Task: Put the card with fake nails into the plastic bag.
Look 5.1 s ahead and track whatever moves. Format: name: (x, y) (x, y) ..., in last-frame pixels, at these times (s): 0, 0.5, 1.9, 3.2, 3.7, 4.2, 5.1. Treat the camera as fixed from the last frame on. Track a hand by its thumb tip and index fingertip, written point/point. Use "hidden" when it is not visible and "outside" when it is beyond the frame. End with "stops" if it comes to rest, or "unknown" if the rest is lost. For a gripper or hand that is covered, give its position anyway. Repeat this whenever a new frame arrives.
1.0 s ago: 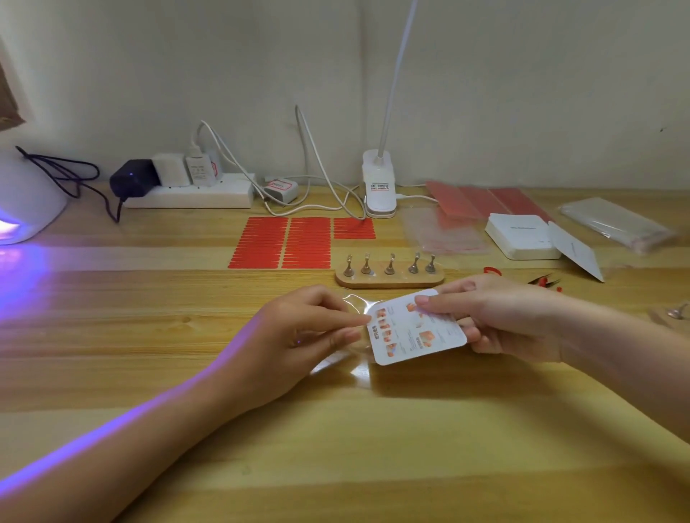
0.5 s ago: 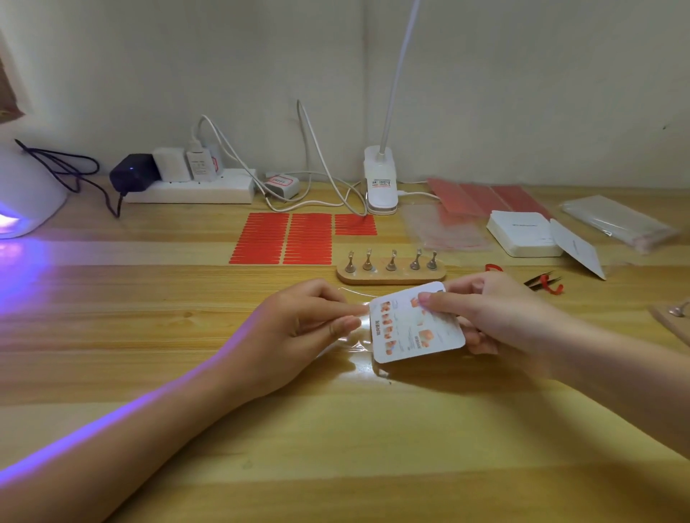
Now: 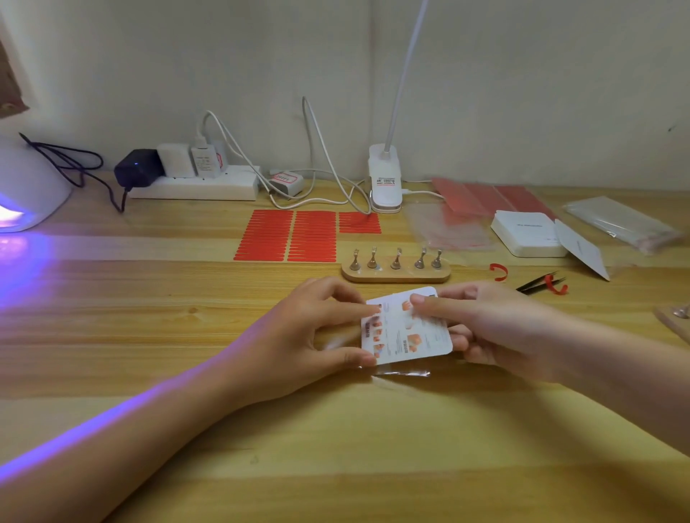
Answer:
white printed card with fake nails: (405, 326) (368, 328) (325, 320) (314, 289) (329, 296) (392, 313) (401, 312)
clear plastic bag: (377, 345) (374, 339) (347, 330) (329, 295) (359, 349) (414, 347) (407, 341)
thin clear adhesive backing strip: hidden hidden hidden hidden (459, 326) (572, 238) (549, 282)
left hand: (377, 358)/(389, 307) (382, 367)/(389, 288) (364, 370)/(390, 271) (350, 355)/(389, 315) (339, 364)/(393, 323) (373, 369)/(444, 364) (366, 356)/(359, 364)
right hand: (400, 303)/(393, 317) (387, 313)/(364, 322) (377, 360)/(361, 356) (345, 366)/(348, 369) (485, 312)/(501, 331) (571, 248)/(577, 240) (478, 353)/(468, 356)

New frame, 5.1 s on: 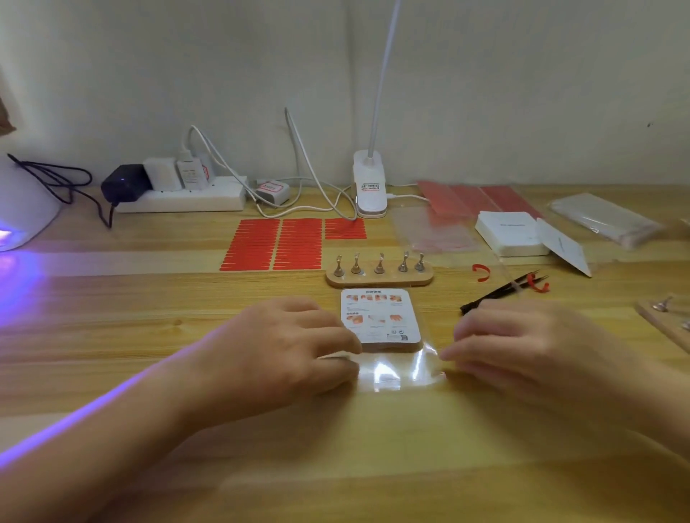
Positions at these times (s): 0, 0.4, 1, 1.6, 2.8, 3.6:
white printed card with fake nails: (379, 316) (376, 315) (380, 317) (383, 314) (388, 315) (399, 296)
clear plastic bag: (386, 345) (378, 339) (381, 325) (384, 321) (388, 318) (400, 297)
left hand: (346, 361)/(341, 370) (347, 331)/(348, 330) (358, 319)/(348, 326) (372, 305)/(355, 318) (351, 303)/(357, 295) (341, 291)/(354, 289)
right hand: (456, 354)/(448, 358) (413, 391)/(393, 335) (405, 319)/(401, 337) (404, 312)/(398, 321) (417, 327)/(437, 345) (446, 293)/(446, 297)

